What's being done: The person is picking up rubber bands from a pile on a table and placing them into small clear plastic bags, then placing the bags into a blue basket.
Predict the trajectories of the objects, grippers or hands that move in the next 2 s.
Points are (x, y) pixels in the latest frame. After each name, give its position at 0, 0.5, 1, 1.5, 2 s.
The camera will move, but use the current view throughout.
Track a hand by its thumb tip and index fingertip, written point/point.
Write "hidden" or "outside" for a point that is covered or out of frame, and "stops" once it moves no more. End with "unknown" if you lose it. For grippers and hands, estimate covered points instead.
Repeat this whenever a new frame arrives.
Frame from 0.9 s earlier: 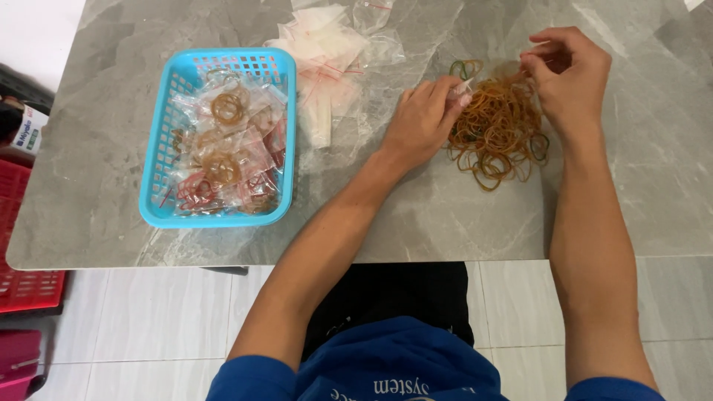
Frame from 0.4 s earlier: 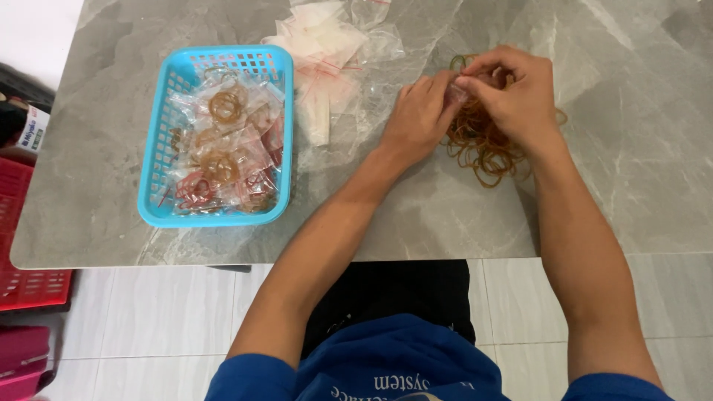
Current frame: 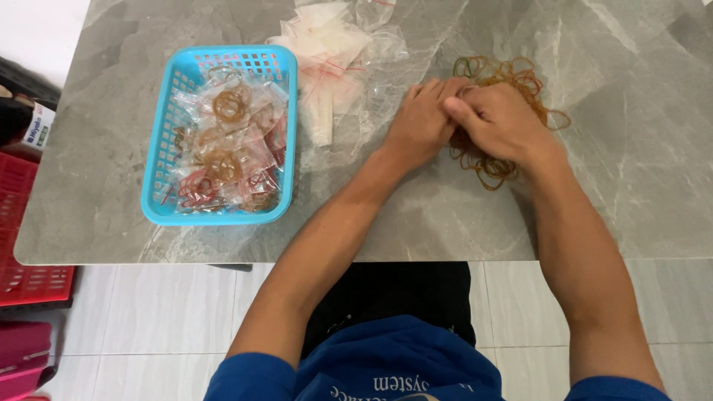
small clear plastic bag: (459, 94) (460, 92) (458, 90) (446, 76) (450, 76)
left hand: (459, 101)/(471, 92) (462, 100)/(466, 87) (463, 101)/(471, 93) (452, 79)/(450, 79) (454, 80)/(455, 80)
right hand: (447, 100)/(477, 130) (468, 86)/(473, 109) (453, 95)/(472, 118) (479, 98)/(476, 98) (458, 108)/(469, 120)

